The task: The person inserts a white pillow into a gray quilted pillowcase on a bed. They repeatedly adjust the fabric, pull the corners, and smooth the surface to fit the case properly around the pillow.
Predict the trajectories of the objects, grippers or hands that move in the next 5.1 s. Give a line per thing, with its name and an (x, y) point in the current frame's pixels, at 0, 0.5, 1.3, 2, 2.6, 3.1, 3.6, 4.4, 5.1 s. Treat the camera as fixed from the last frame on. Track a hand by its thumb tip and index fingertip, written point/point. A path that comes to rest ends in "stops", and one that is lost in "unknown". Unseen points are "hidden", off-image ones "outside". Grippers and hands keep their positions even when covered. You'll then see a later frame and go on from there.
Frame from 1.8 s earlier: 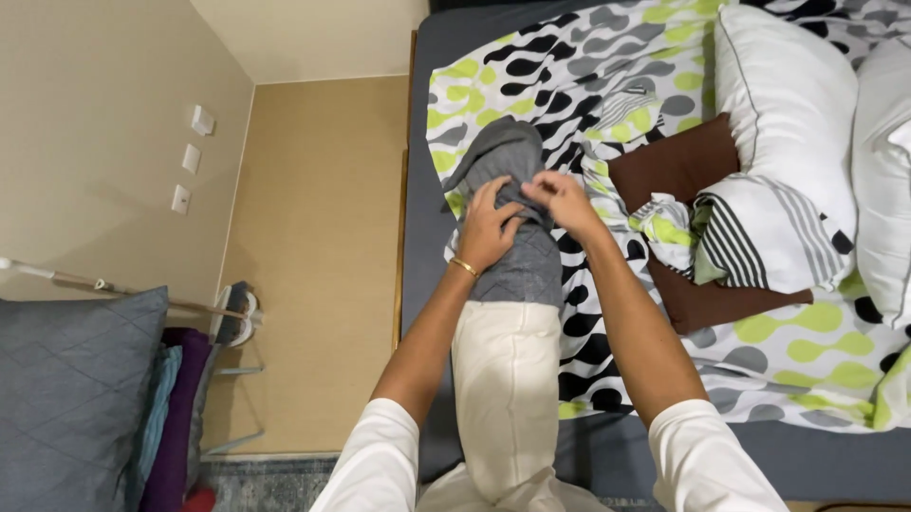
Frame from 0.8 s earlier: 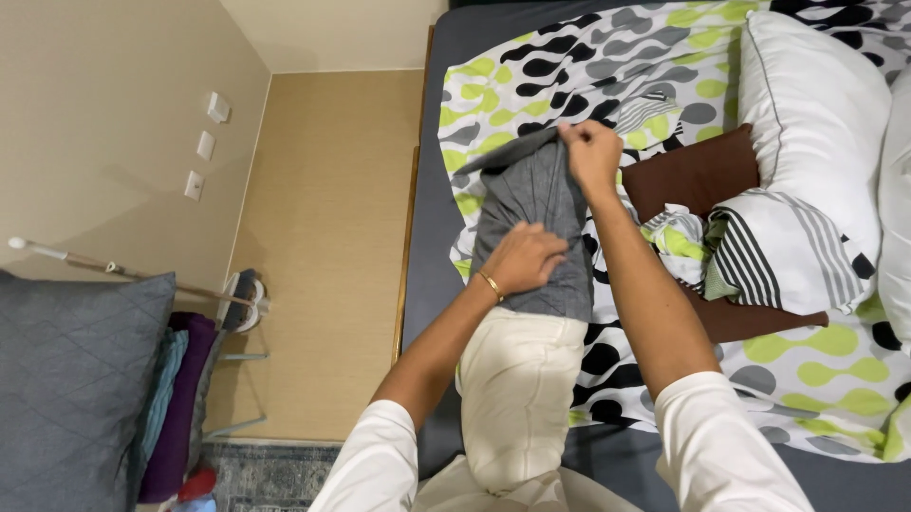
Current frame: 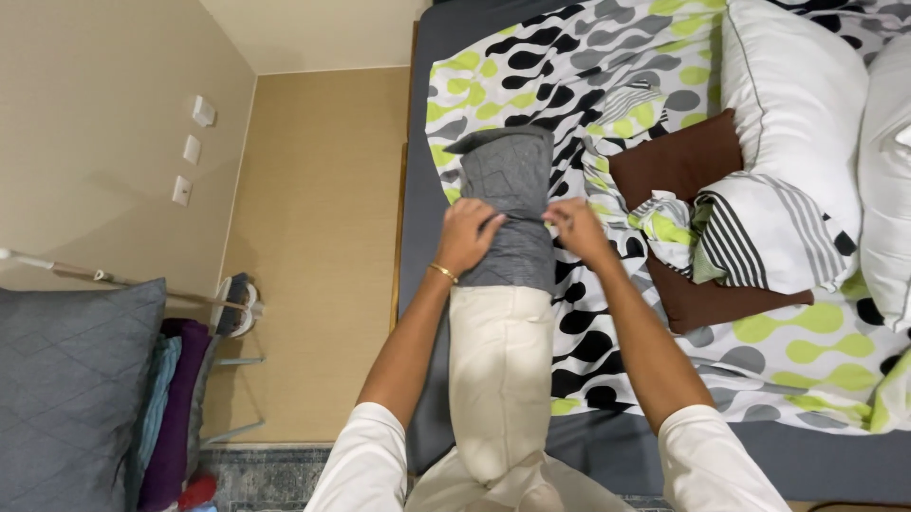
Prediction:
gray quilted pillowcase: (508, 206) (499, 200) (555, 211) (553, 209) (544, 220) (542, 215) (532, 213) (535, 187) (536, 213)
cream-white pillow: (500, 363) (503, 361) (520, 371) (528, 374) (526, 387) (526, 382) (526, 378) stops
left hand: (502, 219)/(496, 221) (478, 218)/(482, 214) (494, 266)/(491, 255) (521, 279)/(513, 262) (524, 287)/(518, 289) (567, 287)/(559, 254) (561, 255)/(557, 248) (493, 219)/(490, 210) (521, 252)/(522, 251)
right hand: (548, 217)/(546, 215) (522, 251)/(522, 243) (496, 288)/(495, 291) (562, 256)/(566, 258) (591, 284)/(588, 268) (596, 262)/(595, 260) (580, 286)/(568, 285) (543, 250)/(548, 250) (554, 203)/(558, 202)

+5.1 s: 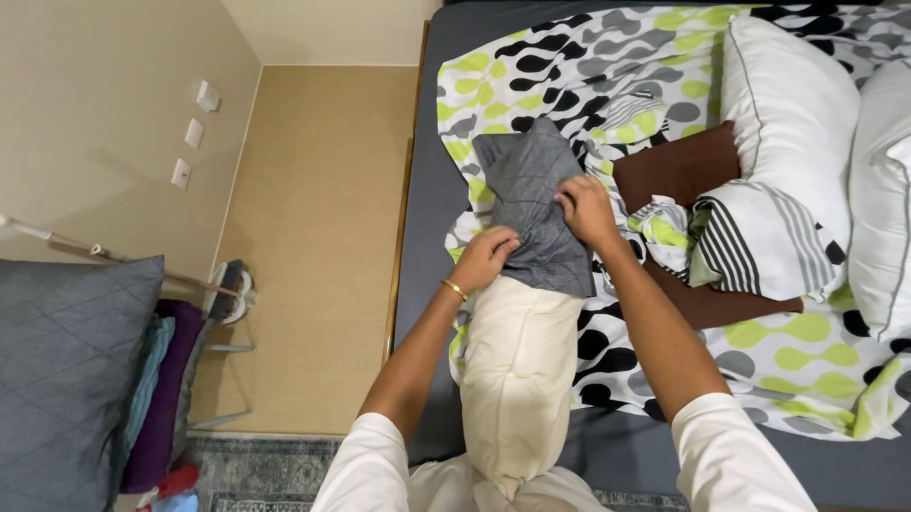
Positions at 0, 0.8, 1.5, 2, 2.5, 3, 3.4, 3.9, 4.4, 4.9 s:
gray quilted pillowcase: (534, 206) (538, 202) (542, 202) (523, 173) (526, 180) (519, 187) (524, 190) (526, 204) (530, 183) (551, 193)
cream-white pillow: (520, 363) (507, 347) (515, 336) (516, 321) (510, 309) (510, 329) (509, 332) (517, 347) (527, 327) (533, 353)
left hand: (518, 243)/(518, 243) (550, 180)/(525, 158) (547, 169)/(536, 172) (536, 187)/(523, 193) (518, 180)/(517, 194) (524, 206)/(520, 213) (527, 210)/(526, 221) (541, 217)/(539, 231) (511, 202)/(519, 206) (567, 222)/(562, 234)
right hand: (552, 197)/(556, 196) (557, 158)/(569, 159) (535, 162)/(554, 137) (545, 166)/(560, 153) (521, 124)/(543, 113) (528, 178)/(554, 161) (527, 142)/(551, 142) (541, 163)/(560, 163) (543, 145)/(555, 128) (566, 204)/(561, 182)

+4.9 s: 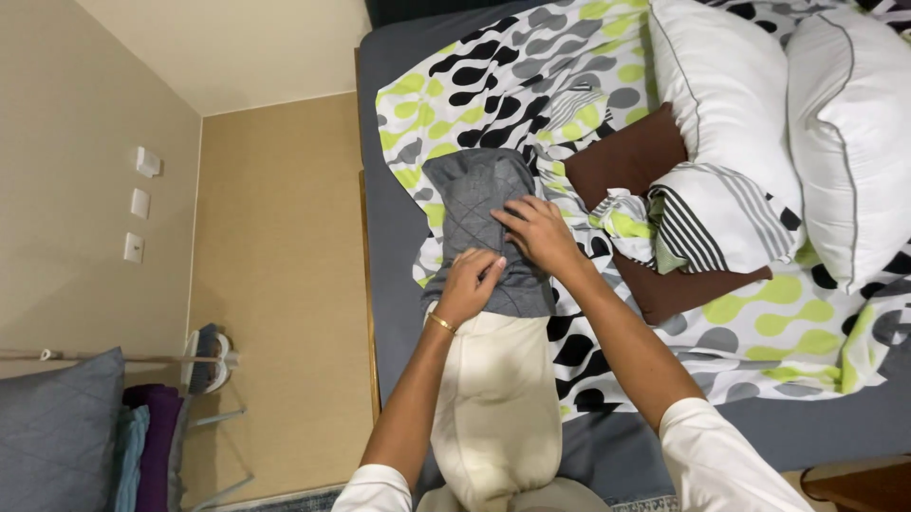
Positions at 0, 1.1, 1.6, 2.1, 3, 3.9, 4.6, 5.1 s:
gray quilted pillowcase: (487, 230) (530, 208) (553, 208) (544, 212) (543, 221) (536, 233) (537, 234) (503, 239)
cream-white pillow: (495, 391) (538, 388) (563, 388) (568, 391) (559, 392) (555, 404) (565, 403) (534, 401)
left hand: (504, 260)/(502, 270) (512, 276)/(496, 284) (541, 293)/(533, 296) (533, 284)/(527, 294) (513, 296)/(514, 301) (514, 326)/(507, 336) (525, 340)/(516, 350) (463, 307)/(450, 298)
right hand: (505, 236)/(496, 215) (538, 285)/(541, 247) (566, 297)/(565, 266) (574, 281)/(572, 283) (599, 293)/(591, 278) (565, 334)/(570, 334) (581, 330)/(582, 329) (568, 339)/(563, 332)

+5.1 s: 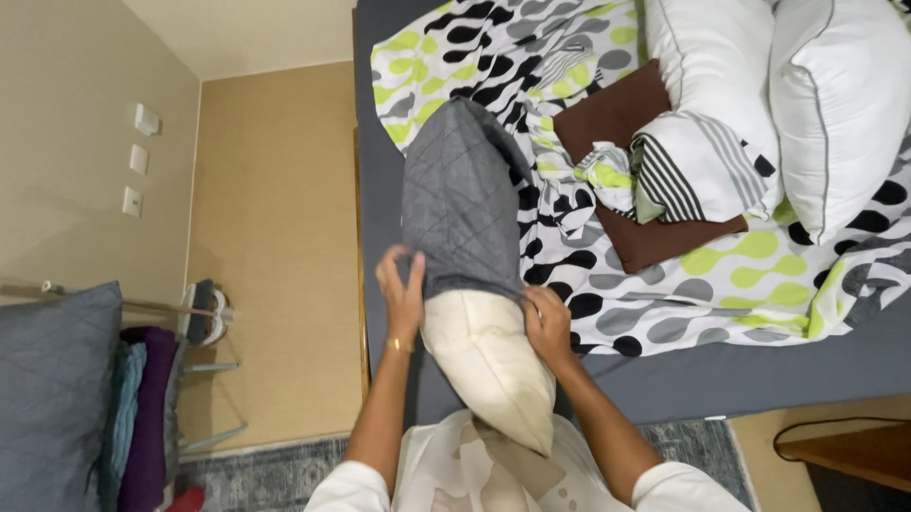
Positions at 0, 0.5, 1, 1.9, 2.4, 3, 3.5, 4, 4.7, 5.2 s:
gray quilted pillowcase: (461, 199) (477, 167) (491, 208) (481, 207) (495, 199) (491, 221) (490, 229) (494, 235) (479, 250) (482, 246)
cream-white pillow: (488, 356) (530, 315) (508, 356) (515, 352) (518, 349) (503, 370) (501, 378) (501, 385) (498, 390) (493, 381)
left hand: (420, 262)/(409, 255) (421, 242)/(422, 244) (440, 259)/(430, 273) (498, 280)/(492, 284) (461, 257)/(469, 246) (483, 310)/(472, 313) (469, 324)/(464, 309) (457, 339)/(463, 323) (433, 259)/(416, 254) (409, 239)/(403, 242)
right hand: (525, 299)/(520, 292) (420, 261)/(419, 260) (515, 254)/(512, 243) (524, 279)/(521, 275) (543, 288)/(536, 287) (532, 291)/(539, 302) (530, 315)/(517, 308) (537, 329)/(543, 330) (503, 238)/(503, 223) (555, 206)/(559, 218)

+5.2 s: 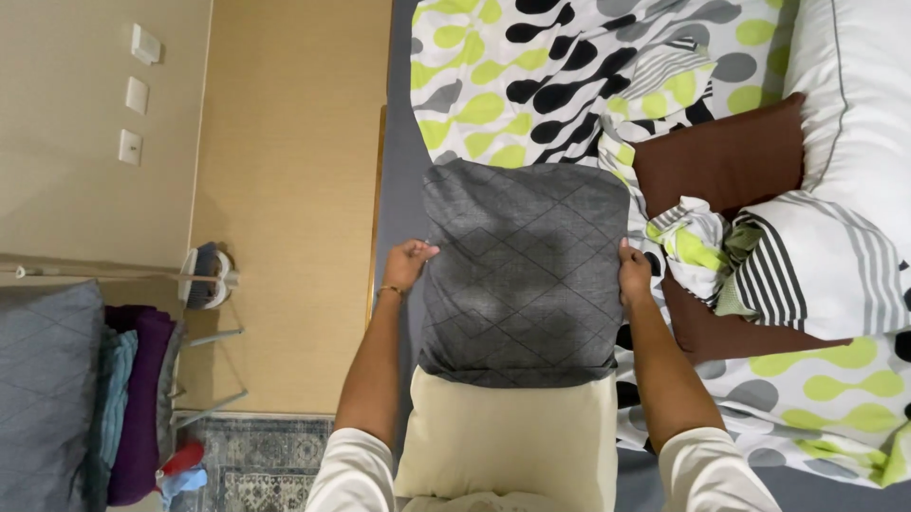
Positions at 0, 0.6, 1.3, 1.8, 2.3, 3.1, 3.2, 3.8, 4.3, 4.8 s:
gray quilted pillowcase: (522, 270) (518, 270) (502, 292) (520, 306) (520, 285) (528, 289) (527, 276) (529, 296) (537, 292) (529, 293)
cream-white pillow: (512, 434) (510, 430) (504, 454) (533, 472) (535, 451) (539, 450) (541, 441) (524, 458) (538, 460) (529, 453)
left hand: (439, 252)/(432, 253) (435, 306)/(433, 309) (401, 279)/(402, 280) (489, 268)/(487, 269) (492, 266)/(482, 267) (514, 374)/(505, 372) (516, 380)/(504, 375) (479, 276)/(480, 273) (534, 353)/(530, 348) (521, 331)/(517, 331)
right hand: (619, 237)/(619, 246) (624, 243)/(618, 249) (584, 318)/(584, 326) (572, 330)/(568, 346) (572, 338)/(579, 348) (631, 299)/(632, 303) (616, 302)/(617, 306) (594, 339)/(600, 349) (564, 313)/(567, 316) (565, 320)/(566, 320)

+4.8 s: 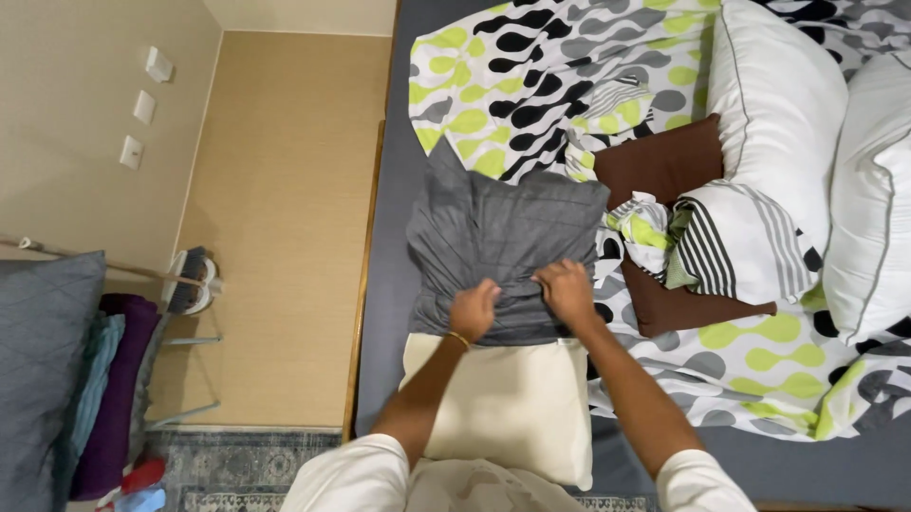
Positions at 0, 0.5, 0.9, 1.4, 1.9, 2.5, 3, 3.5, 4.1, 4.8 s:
gray quilted pillowcase: (504, 256) (504, 253) (508, 251) (519, 248) (503, 254) (508, 230) (516, 226) (513, 252) (518, 247) (531, 203)
cream-white pillow: (505, 401) (498, 399) (489, 397) (495, 394) (495, 403) (490, 379) (504, 376) (496, 405) (502, 395) (499, 340)
left hand: (497, 290)/(494, 294) (447, 268)/(445, 259) (462, 272)/(461, 277) (437, 227)/(436, 230) (432, 284)/(427, 291) (438, 300)/(423, 303) (440, 303)/(423, 321) (449, 333)/(454, 328) (438, 330)/(441, 328) (475, 261)/(474, 253)
right hand: (535, 277)/(536, 279) (534, 302)/(534, 302) (484, 287)/(484, 287) (493, 288)/(491, 283) (474, 290)/(474, 275) (467, 318)/(470, 294) (542, 309)/(542, 302) (536, 363)/(536, 361) (579, 358)/(582, 359) (568, 301)/(569, 297)

